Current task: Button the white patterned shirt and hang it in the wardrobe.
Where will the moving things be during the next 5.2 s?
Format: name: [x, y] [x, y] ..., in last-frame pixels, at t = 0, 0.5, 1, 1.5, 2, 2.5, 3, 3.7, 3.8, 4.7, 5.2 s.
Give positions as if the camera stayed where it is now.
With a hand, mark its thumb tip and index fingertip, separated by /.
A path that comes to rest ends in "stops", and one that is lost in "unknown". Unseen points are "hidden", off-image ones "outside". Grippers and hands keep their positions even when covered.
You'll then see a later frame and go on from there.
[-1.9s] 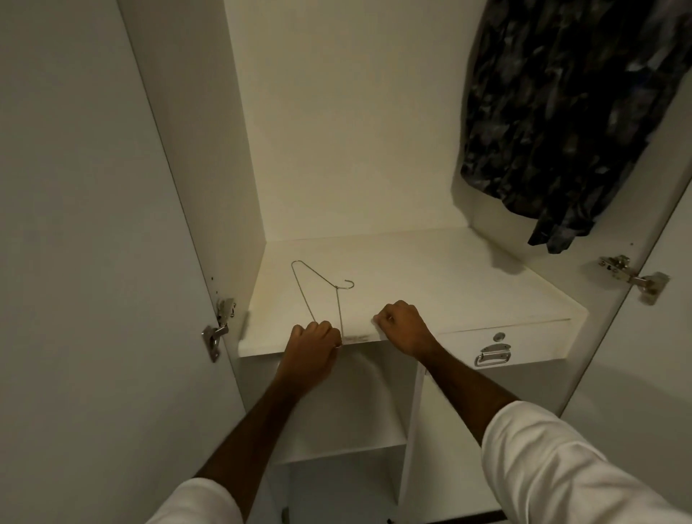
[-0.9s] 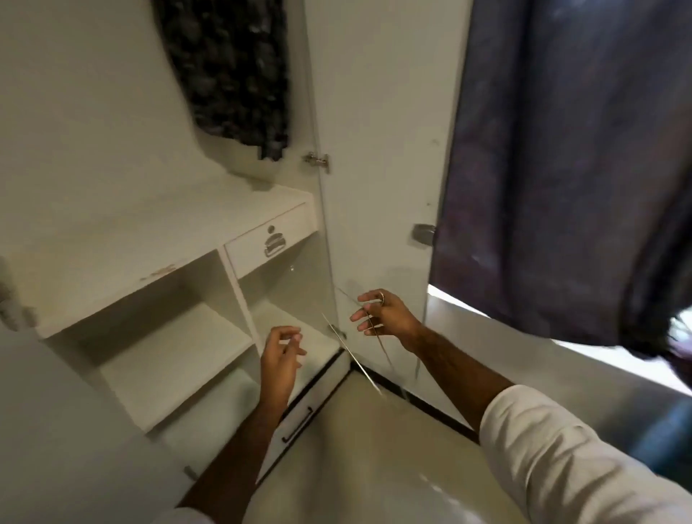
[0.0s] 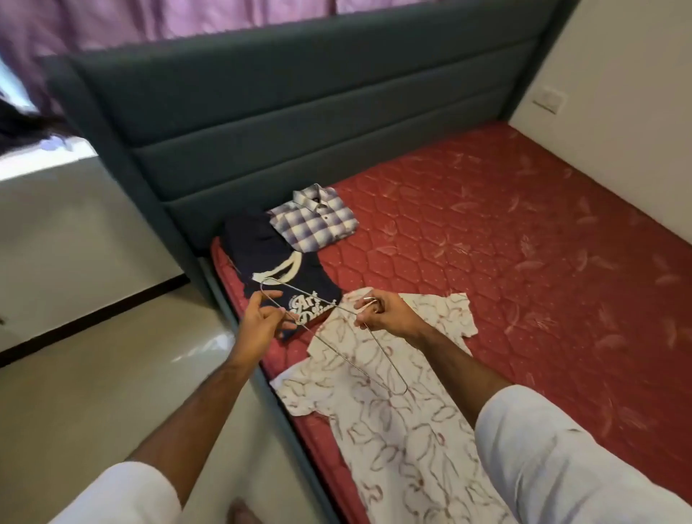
thin wire hanger: [341, 330] [395, 326] [387, 302] [386, 247] [364, 300] [365, 302] [367, 306] [369, 313] [372, 307] [362, 297] [362, 297]
white patterned shirt: [395, 411] [395, 411] [399, 394] [396, 396] [401, 392] [404, 395] [406, 394] [403, 392] [404, 388] [403, 401] [410, 401]
left hand: [280, 313]/[282, 301] [359, 311]/[364, 298] [362, 306]/[368, 301] [384, 317]/[380, 321] [381, 314]/[378, 312] [367, 321]/[362, 325] [351, 324]/[339, 319] [343, 320]/[347, 309] [356, 318]/[358, 307] [365, 317]/[363, 316] [365, 316]/[362, 316]
right hand: [365, 322]/[362, 313] [417, 326]/[411, 320] [405, 303]/[403, 299] [400, 256]/[401, 252] [373, 289]/[367, 289] [382, 287]/[377, 289] [382, 291]/[380, 293] [389, 291]/[386, 294] [384, 293]/[381, 294] [382, 321]/[379, 319] [377, 312]/[380, 323]

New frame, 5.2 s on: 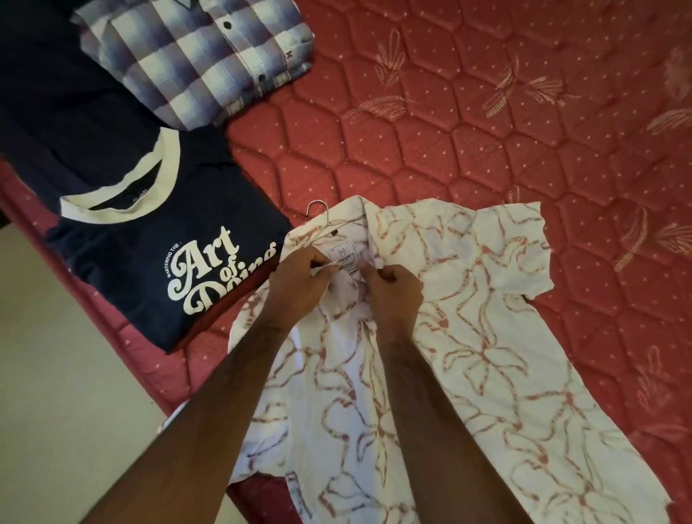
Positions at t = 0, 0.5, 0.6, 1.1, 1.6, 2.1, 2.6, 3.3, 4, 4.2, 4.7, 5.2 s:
thin wire hanger: [325, 224] [325, 224] [325, 224] [325, 224] [325, 224] [325, 224] [325, 224] [325, 224] [336, 224] [375, 206] hidden hidden
white patterned shirt: [422, 373] [428, 373] [426, 374] [426, 375] [430, 374] [431, 375] [428, 374] [428, 374] [401, 383] [425, 411] hidden hidden
left hand: [335, 266]/[329, 269] [336, 263]/[331, 264] [336, 264]/[331, 265] [335, 264]/[328, 266] [337, 262]/[342, 255] [332, 267]/[333, 259] [336, 270]/[335, 268] [338, 270]/[339, 266] [325, 241]/[309, 239] [357, 238]/[343, 233] unknown
right hand: [361, 257]/[368, 277] [349, 272]/[353, 277] [343, 270]/[350, 281] [339, 273]/[343, 273] [340, 270]/[342, 268] [336, 270]/[337, 271] [342, 267]/[342, 271] [358, 277]/[351, 273] [391, 227]/[384, 218] [405, 203]/[395, 187] unknown

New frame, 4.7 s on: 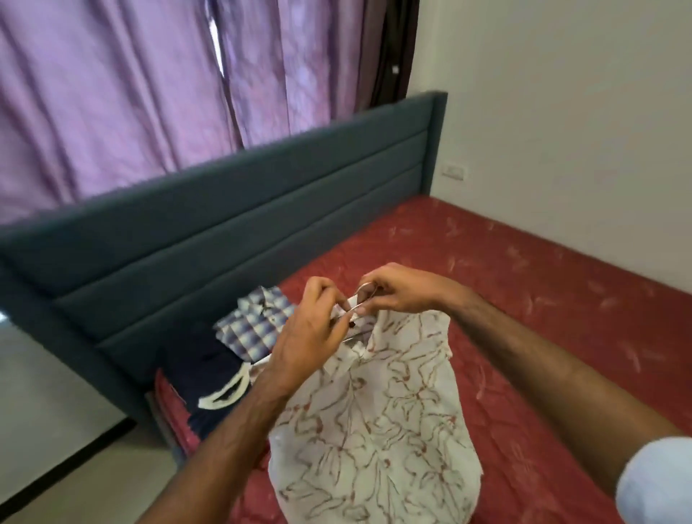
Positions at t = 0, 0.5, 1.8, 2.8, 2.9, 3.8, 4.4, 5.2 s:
thin wire hanger: [357, 306] [227, 11] hidden hidden hidden hidden hidden hidden
white patterned shirt: [376, 421] [299, 308] hidden hidden hidden hidden hidden hidden
left hand: [352, 318]/[345, 310] [205, 68]/[161, 32] unknown
right hand: [355, 315]/[358, 312] [190, 31]/[201, 29] unknown

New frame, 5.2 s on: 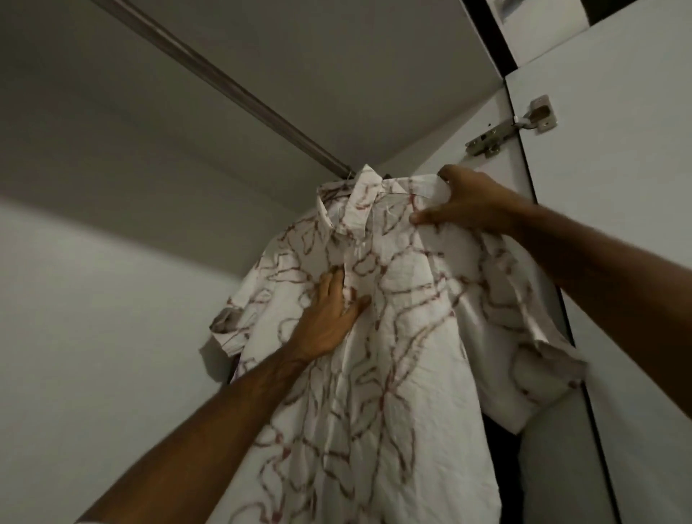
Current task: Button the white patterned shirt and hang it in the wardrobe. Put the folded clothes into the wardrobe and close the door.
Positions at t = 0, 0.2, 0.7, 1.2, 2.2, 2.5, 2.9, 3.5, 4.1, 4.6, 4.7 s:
white patterned shirt: [378, 357] [365, 359] [327, 389] [299, 378] hidden hidden hidden hidden hidden hidden hidden
left hand: [367, 289]/[340, 263] [375, 335]/[343, 306] [407, 397]/[399, 348] outside unknown
right hand: [409, 213]/[431, 189] [426, 241]/[445, 209] [489, 278]/[493, 253] outside unknown

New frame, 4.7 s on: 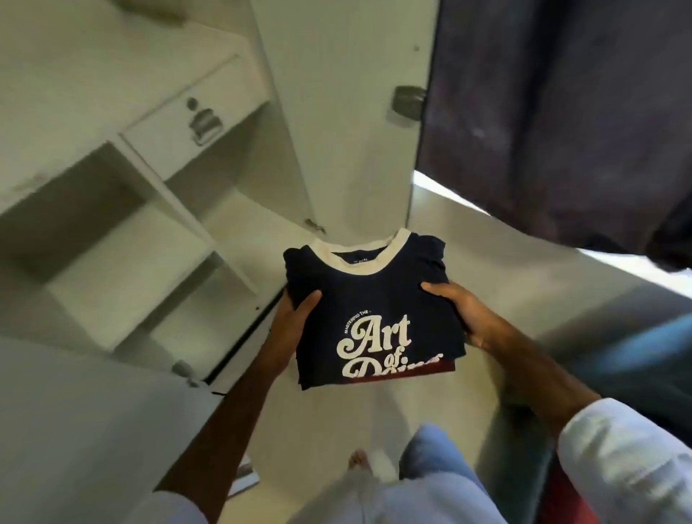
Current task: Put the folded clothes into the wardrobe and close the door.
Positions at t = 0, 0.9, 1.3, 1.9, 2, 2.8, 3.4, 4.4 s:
folded navy printed T-shirt with red garment: [373, 310] [71, 77] outside outside outside outside stops
left hand: [323, 290]/[311, 272] [5, 81]/outside outside outside outside outside [197, 128]/[171, 114] [614, 418]/[584, 376]
right hand: [420, 285]/[412, 279] [95, 37]/[92, 29] outside outside outside outside [212, 113]/[215, 93] [631, 456]/[649, 428]

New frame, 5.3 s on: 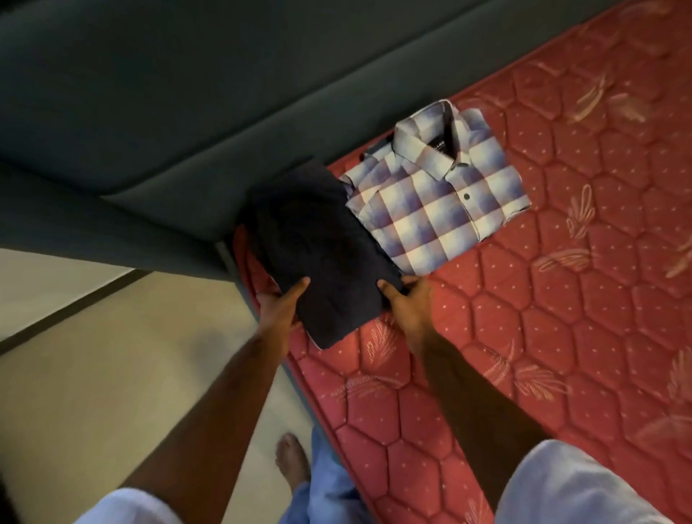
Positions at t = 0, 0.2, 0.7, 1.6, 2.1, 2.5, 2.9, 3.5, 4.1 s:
folded plain dark navy garment: [321, 254] [324, 257] outside hidden hidden hidden hidden hidden hidden
left hand: [313, 282]/[296, 286] [316, 279]/[309, 276] [47, 442]/[73, 434] unknown
right hand: [375, 285]/[396, 286] [370, 296]/[383, 290] [282, 334]/[265, 363] unknown

